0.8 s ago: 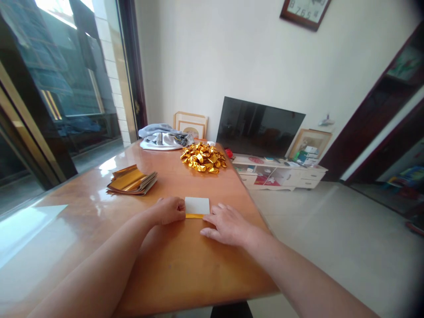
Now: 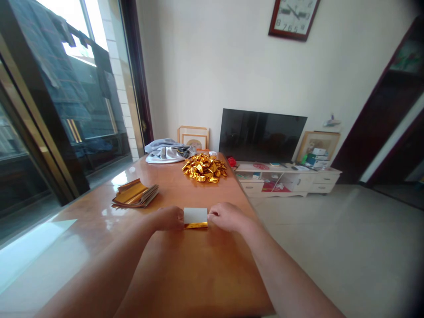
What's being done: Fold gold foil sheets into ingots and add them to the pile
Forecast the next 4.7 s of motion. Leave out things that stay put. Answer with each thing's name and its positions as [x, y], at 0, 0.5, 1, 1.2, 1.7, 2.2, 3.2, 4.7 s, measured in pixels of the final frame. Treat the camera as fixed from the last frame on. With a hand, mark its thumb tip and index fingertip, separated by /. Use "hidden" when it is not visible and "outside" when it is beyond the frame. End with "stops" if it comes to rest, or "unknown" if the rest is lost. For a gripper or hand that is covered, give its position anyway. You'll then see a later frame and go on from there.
gold foil sheet with white backing: [195, 217] [195, 217] [194, 218] [194, 217] [195, 204] [202, 223] [195, 236] [196, 234]
left hand: [182, 228]/[180, 227] [184, 220]/[179, 223] [186, 210]/[184, 215] [187, 206]/[184, 211] [198, 203]/[201, 209] [199, 210]/[202, 213] [191, 221]/[196, 217] [191, 250]/[194, 226]
right hand: [211, 219]/[215, 224] [207, 226]/[208, 226] [205, 230]/[206, 227] [207, 226]/[207, 228] [202, 214]/[204, 218] [213, 204]/[213, 198] [210, 225]/[205, 227] [209, 248]/[211, 240]

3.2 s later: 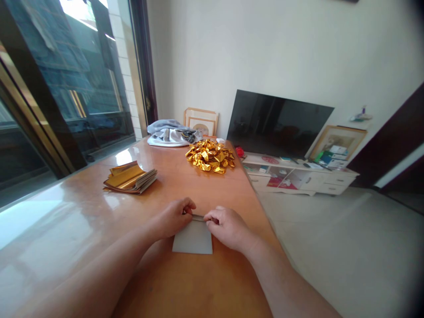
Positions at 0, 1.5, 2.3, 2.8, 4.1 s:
gold foil sheet with white backing: [193, 235] [194, 235] [197, 227] [201, 221] [194, 221]
left hand: [190, 217]/[196, 212] [186, 255]/[192, 224] [190, 236]/[191, 225] [196, 219]/[192, 227] [190, 217]/[191, 222]
right hand: [211, 224]/[205, 225] [209, 255]/[212, 244] [209, 235]/[210, 235] [211, 214]/[214, 221] [193, 260]/[195, 229]

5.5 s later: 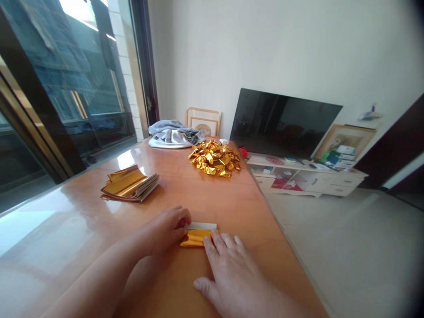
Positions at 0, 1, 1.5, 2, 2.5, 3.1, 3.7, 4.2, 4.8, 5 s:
left hand: [183, 231]/[187, 228] [186, 229]/[189, 229] [198, 235]/[196, 248] [199, 236]/[198, 248] [185, 230]/[186, 231] [184, 226]/[188, 231] [187, 226]/[187, 230] [187, 224]/[192, 226] [199, 231]/[195, 235] [199, 233]/[195, 236]
right hand: [197, 285]/[206, 240] [196, 284]/[207, 238] [196, 282]/[206, 237] [197, 282]/[207, 237] [196, 282]/[208, 237] [195, 282]/[206, 240] [194, 279]/[205, 240] [193, 278]/[204, 238] [196, 280]/[204, 237] [209, 260]/[208, 232]

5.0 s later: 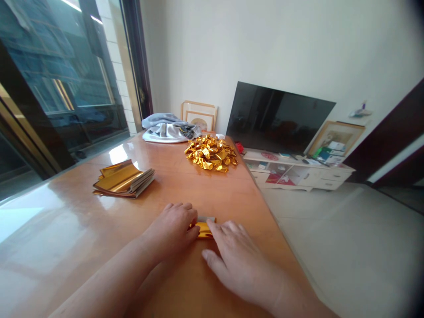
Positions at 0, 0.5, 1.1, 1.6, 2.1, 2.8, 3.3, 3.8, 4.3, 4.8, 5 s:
gold foil sheet with white backing: [202, 228] [202, 227] [202, 229] [205, 230] [201, 230] [193, 232] [191, 232] [200, 230] stops
left hand: [197, 227]/[193, 230] [197, 227]/[193, 230] [199, 232]/[193, 230] [198, 233]/[192, 230] [193, 233]/[192, 230] [178, 232]/[193, 230] [180, 233]/[193, 232] [189, 226]/[190, 227] [190, 225]/[192, 221] [190, 226]/[190, 222] [189, 226]/[189, 227]
right hand: [208, 253]/[206, 226] [209, 259]/[204, 229] [203, 270]/[202, 231] [216, 261]/[215, 245] [209, 251]/[205, 252] [198, 250]/[190, 245] [196, 252]/[180, 246] [219, 223]/[215, 219] [218, 222]/[214, 212] [216, 224]/[215, 226] [215, 224]/[214, 225]

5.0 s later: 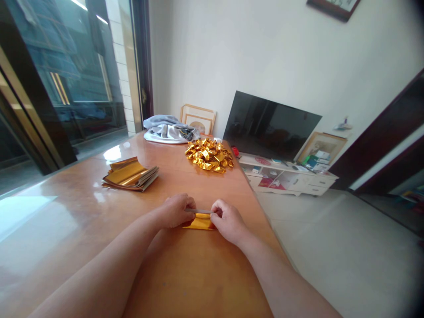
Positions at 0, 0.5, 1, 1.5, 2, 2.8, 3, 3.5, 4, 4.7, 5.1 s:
gold foil sheet with white backing: [201, 220] [203, 220] [205, 209] [204, 210] [205, 209] [207, 207] [207, 206] [207, 206] [207, 207] [207, 206] [208, 203]
left hand: [192, 216]/[191, 218] [195, 215]/[195, 215] [199, 209]/[196, 208] [198, 207]/[201, 205] [199, 208]/[198, 209] [198, 207]/[199, 207] [197, 208]/[199, 207] [194, 205]/[197, 206] [197, 206]/[198, 207] [197, 207]/[199, 207] [202, 202]/[201, 202]
right hand: [214, 215]/[213, 216] [217, 214]/[215, 213] [214, 213]/[216, 196] [215, 209]/[213, 209] [215, 206]/[214, 209] [219, 205]/[218, 206] [219, 206]/[218, 206] [213, 214]/[212, 207] [213, 215]/[212, 208] [219, 207]/[217, 209] [222, 201]/[222, 205]

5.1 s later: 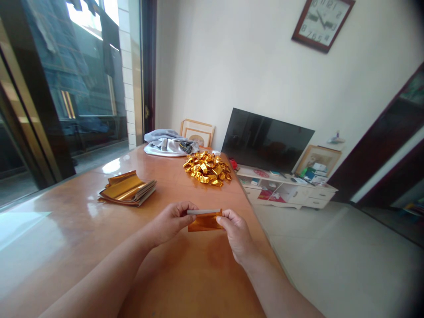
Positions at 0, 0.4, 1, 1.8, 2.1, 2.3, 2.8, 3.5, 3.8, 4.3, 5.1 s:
gold foil sheet with white backing: [205, 220] [205, 217] [205, 217] [206, 220] [204, 228] [202, 235] [203, 237] [203, 238] [203, 237] [199, 237] [200, 238]
left hand: [199, 218]/[198, 218] [199, 218]/[197, 213] [195, 214]/[193, 214] [195, 218]/[194, 218] [195, 227]/[194, 222] [194, 231]/[192, 228] [191, 229]/[196, 236] [187, 233]/[192, 242] [192, 240]/[193, 240] stops
right hand: [219, 218]/[219, 222] [221, 217]/[220, 221] [220, 220]/[219, 220] [221, 218]/[219, 217] [218, 224]/[218, 219] [218, 230]/[217, 220] [218, 232]/[217, 220] [218, 232]/[215, 223] [219, 231]/[216, 224] [202, 251]/[196, 251] [202, 248]/[199, 246]

